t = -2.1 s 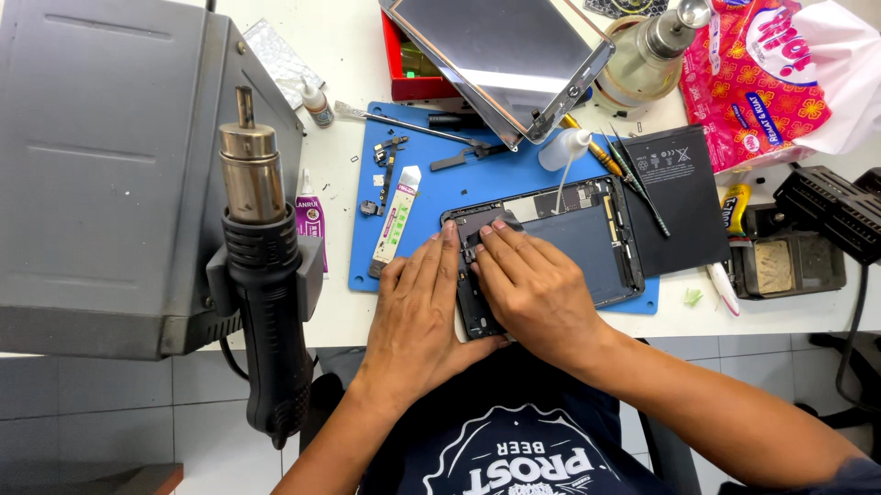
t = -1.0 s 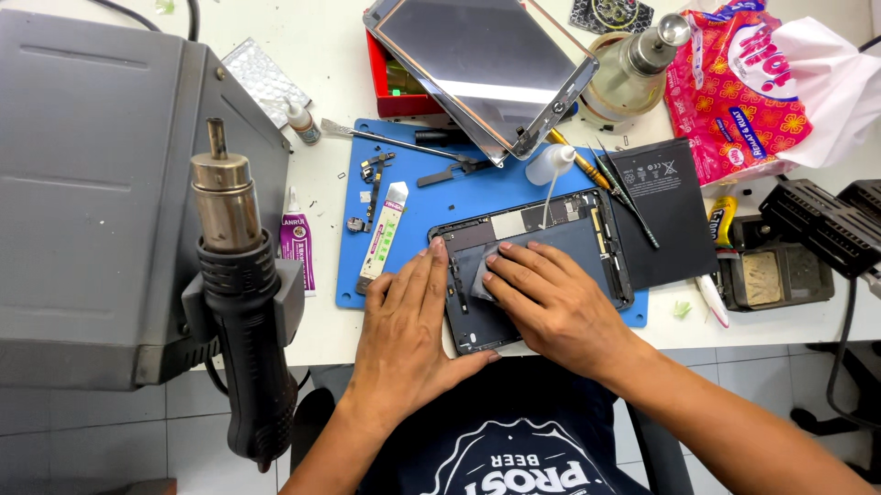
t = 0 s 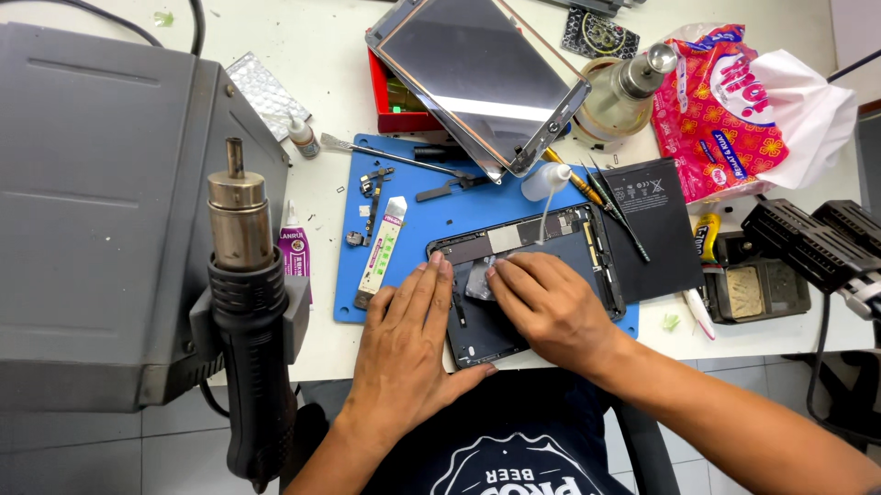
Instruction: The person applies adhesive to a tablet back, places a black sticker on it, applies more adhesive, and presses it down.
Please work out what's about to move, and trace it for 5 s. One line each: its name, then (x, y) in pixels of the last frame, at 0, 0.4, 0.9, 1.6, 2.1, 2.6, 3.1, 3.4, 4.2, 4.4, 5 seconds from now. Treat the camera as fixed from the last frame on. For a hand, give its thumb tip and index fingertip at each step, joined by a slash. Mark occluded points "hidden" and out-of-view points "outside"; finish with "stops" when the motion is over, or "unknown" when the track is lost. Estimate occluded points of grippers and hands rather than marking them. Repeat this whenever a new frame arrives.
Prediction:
right hand: (500, 282)/(491, 272) (485, 288)/(473, 275) (495, 291)/(484, 281) (491, 282)/(481, 268) (486, 282)/(475, 274) (499, 289)/(478, 279) (474, 278)/(467, 265) (472, 272)/(466, 259) (474, 265)/(484, 278) (476, 264)/(483, 275) (503, 253)/(505, 258)

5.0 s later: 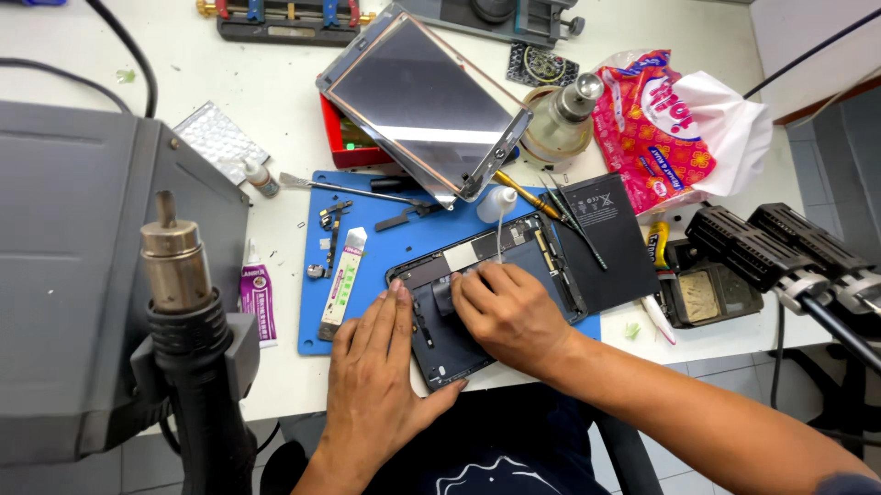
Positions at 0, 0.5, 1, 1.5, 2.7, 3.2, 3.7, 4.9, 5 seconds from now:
opened dark tablet back housing: (486, 300) (485, 302) (481, 296) (481, 295) (490, 280) (493, 277) (493, 277) (487, 290) (489, 291)
black card with club symbols: (457, 296) (470, 287) (469, 283) (469, 280) (492, 272) (490, 269) (498, 268) (498, 284) (501, 283)
left hand: (461, 382)/(404, 289) (462, 378)/(402, 288) (463, 375)/(406, 288) (464, 376)/(405, 286) (507, 362)/(452, 241) (506, 350)/(459, 243) (507, 349)/(452, 242) (503, 363)/(459, 256) (503, 362)/(458, 257)
right hand: (458, 278)/(461, 283) (484, 282)/(473, 270) (477, 300)/(482, 268) (468, 300)/(486, 265) (499, 293)/(496, 260) (498, 290)/(492, 258) (501, 293)/(506, 257) (511, 293)/(491, 271) (519, 298)/(500, 271)

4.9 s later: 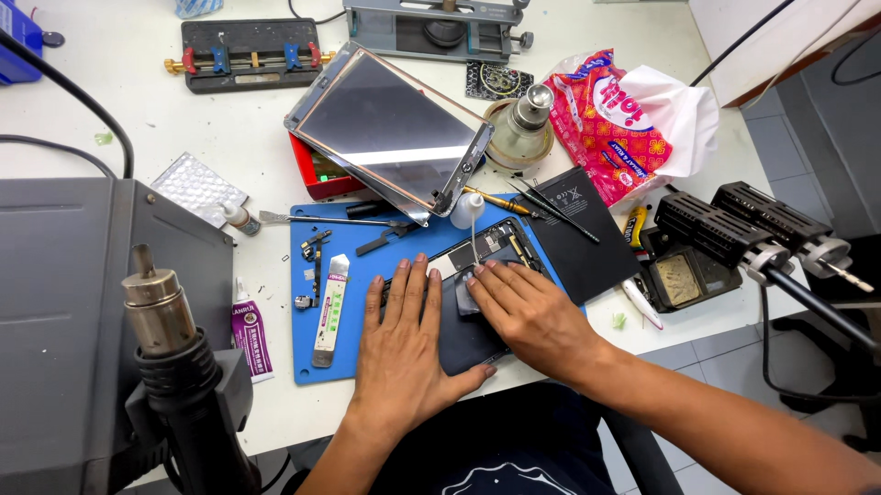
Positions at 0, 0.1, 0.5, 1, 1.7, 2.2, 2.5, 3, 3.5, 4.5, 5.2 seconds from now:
black card with club symbols: (478, 293) (481, 292) (480, 290) (476, 291) (484, 302) (490, 304) (490, 303) (486, 301) (486, 303) (478, 314) (470, 309)
small white squeeze bottle with needle tip: (467, 210) (467, 210) (467, 210) (467, 210) (467, 210) (509, 219) (540, 278) (522, 277) (526, 276) (507, 206) (495, 206)
left hand: (492, 370)/(437, 271) (492, 369)/(436, 272) (491, 373)/(439, 276) (493, 385)/(440, 273) (486, 381)/(464, 290) (487, 383)/(466, 292) (487, 383)/(464, 290) (484, 383)/(463, 291) (482, 383)/(463, 292) (471, 395)/(455, 304) (471, 391)/(443, 292)
right hand: (491, 301)/(470, 282) (500, 304)/(478, 280) (493, 299)/(474, 277) (489, 304)/(469, 276) (507, 270)/(506, 245) (505, 234)/(506, 205) (535, 298)/(531, 260) (512, 289)/(511, 261) (514, 287)/(515, 265) (497, 221)/(506, 197) (469, 332)/(454, 302)

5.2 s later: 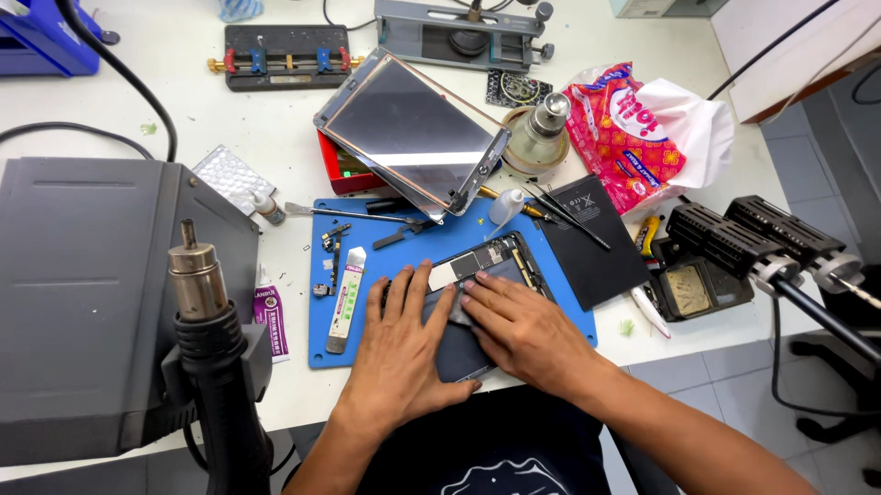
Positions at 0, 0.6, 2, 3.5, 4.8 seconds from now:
left hand: (474, 386)/(451, 288) (476, 384)/(468, 292) (479, 384)/(464, 285) (482, 381)/(448, 279) (483, 378)/(446, 280)
right hand: (475, 327)/(461, 297) (497, 309)/(475, 291) (496, 300)/(475, 284) (478, 290)/(468, 278) (481, 288)/(469, 275)

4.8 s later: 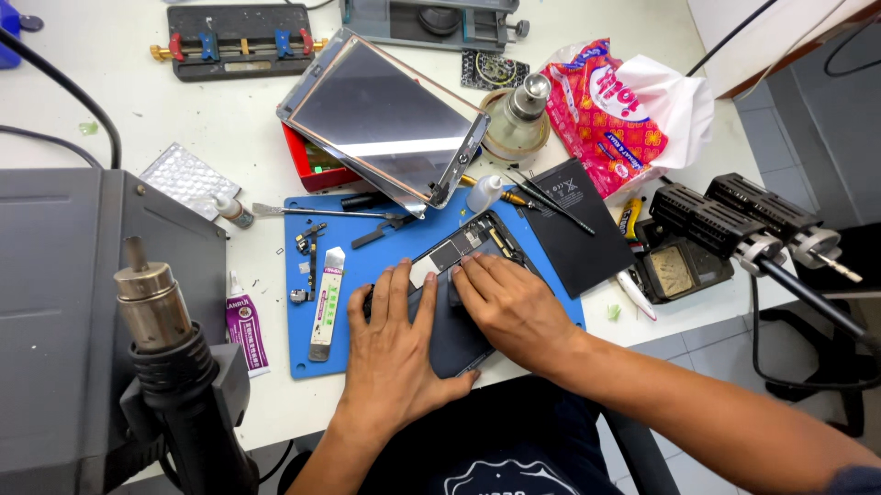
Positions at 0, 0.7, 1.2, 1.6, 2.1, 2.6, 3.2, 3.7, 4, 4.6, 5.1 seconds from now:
opened dark tablet back housing: (458, 298) (459, 296) (454, 298) (461, 315) (460, 299) (428, 306) (418, 303) stops
black card with club symbols: (472, 287) (463, 285) (465, 285) (479, 306) (479, 306) (443, 309) (438, 313) (439, 304) (442, 307) (446, 310) (455, 306)
left hand: (474, 374)/(432, 276) (476, 372)/(433, 275) (476, 376)/(431, 275) (468, 399)/(441, 281) (476, 335)/(406, 284) (442, 295)/(403, 287) (441, 294)/(421, 282) (439, 293)/(408, 280) (440, 285)/(406, 283) (454, 295)/(423, 313) (447, 284)/(443, 304)
right hand: (469, 283)/(457, 270) (463, 279)/(454, 264) (473, 296)/(464, 272) (502, 278)/(519, 223) (526, 244)/(505, 249) (501, 275)/(494, 247) (486, 268)/(472, 270) (491, 259)/(466, 251) (493, 258)/(467, 250) (497, 270)/(474, 259) (501, 266)/(478, 254)

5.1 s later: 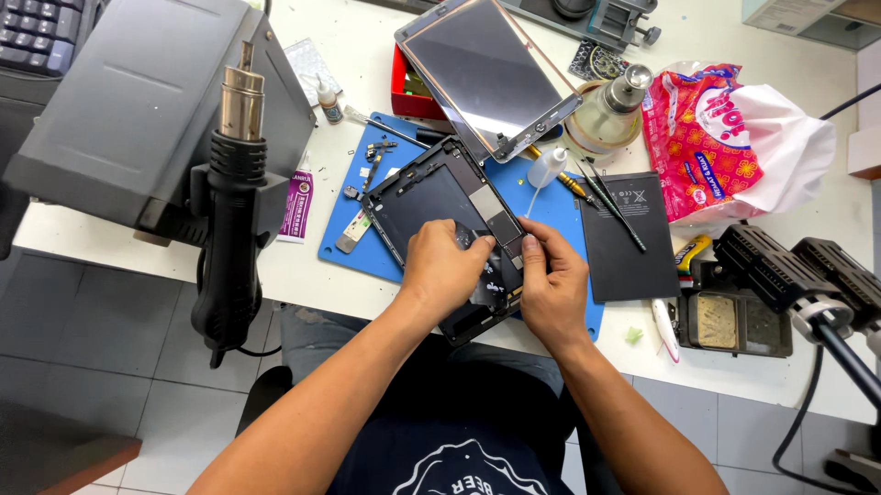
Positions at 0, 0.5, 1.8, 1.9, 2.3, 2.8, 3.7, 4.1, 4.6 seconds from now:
black card with club symbols: (482, 268) (476, 265) (464, 240) (467, 231) (472, 232) (470, 249) stops
left hand: (481, 236)/(471, 253) (489, 241)/(479, 250) (474, 238)/(435, 221) (478, 236)/(440, 216) (488, 242)/(458, 219) (489, 258)/(489, 234) (477, 281)/(494, 241) (490, 300)/(496, 252) (490, 294)/(496, 259)

